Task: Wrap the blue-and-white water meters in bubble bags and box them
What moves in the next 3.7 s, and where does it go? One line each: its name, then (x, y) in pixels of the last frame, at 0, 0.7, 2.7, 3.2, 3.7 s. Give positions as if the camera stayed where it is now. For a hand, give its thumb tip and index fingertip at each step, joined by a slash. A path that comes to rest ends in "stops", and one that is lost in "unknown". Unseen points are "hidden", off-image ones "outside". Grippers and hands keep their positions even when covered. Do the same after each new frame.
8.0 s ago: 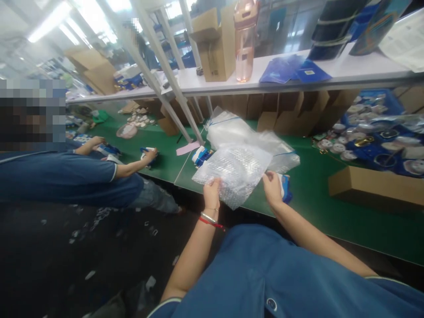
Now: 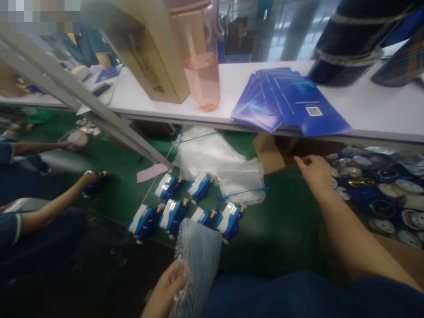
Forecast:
bubble bag: (197, 265) hidden (126, 296) (137, 282) hidden
blue-and-white water meter: (229, 221) (229, 221) (226, 229) (219, 230) (179, 285)
open cardboard box: (272, 153) (297, 242) (292, 240) stops
right hand: (297, 160)/(302, 163) (301, 286)/(293, 268) (218, 238)/(220, 232) (213, 238)/(219, 231) outside/(171, 300)

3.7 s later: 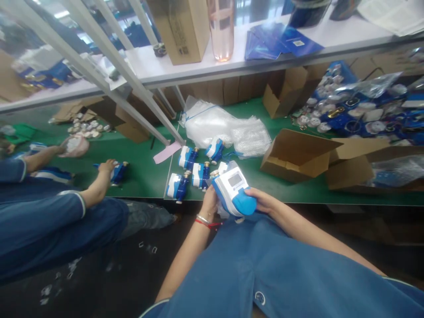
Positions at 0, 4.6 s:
open cardboard box: (285, 92) (293, 149)
right hand: (243, 192)/(234, 190) (332, 161)/(324, 162)

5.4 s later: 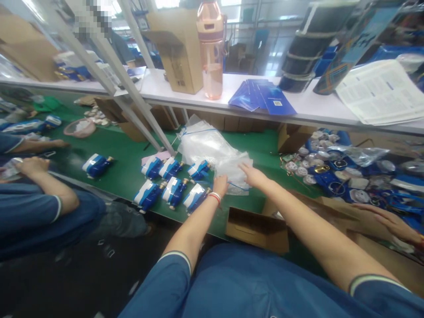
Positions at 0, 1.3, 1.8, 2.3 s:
bubble bag: (233, 172) (83, 289) (102, 258) (117, 233)
left hand: (229, 182)/(226, 180) (66, 302)/(63, 311) unknown
right hand: (246, 178)/(242, 168) (188, 207)/(189, 208) unknown

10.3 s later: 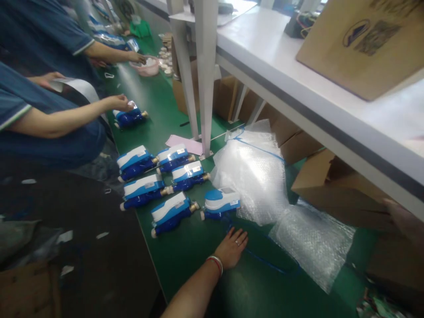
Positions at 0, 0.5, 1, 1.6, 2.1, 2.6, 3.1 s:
left hand: (245, 253)/(251, 240) (214, 284)/(226, 270) (108, 278)/(128, 268) (231, 233)/(244, 233) (280, 234)/(294, 235) (296, 237)/(298, 231) (262, 233)/(256, 229)

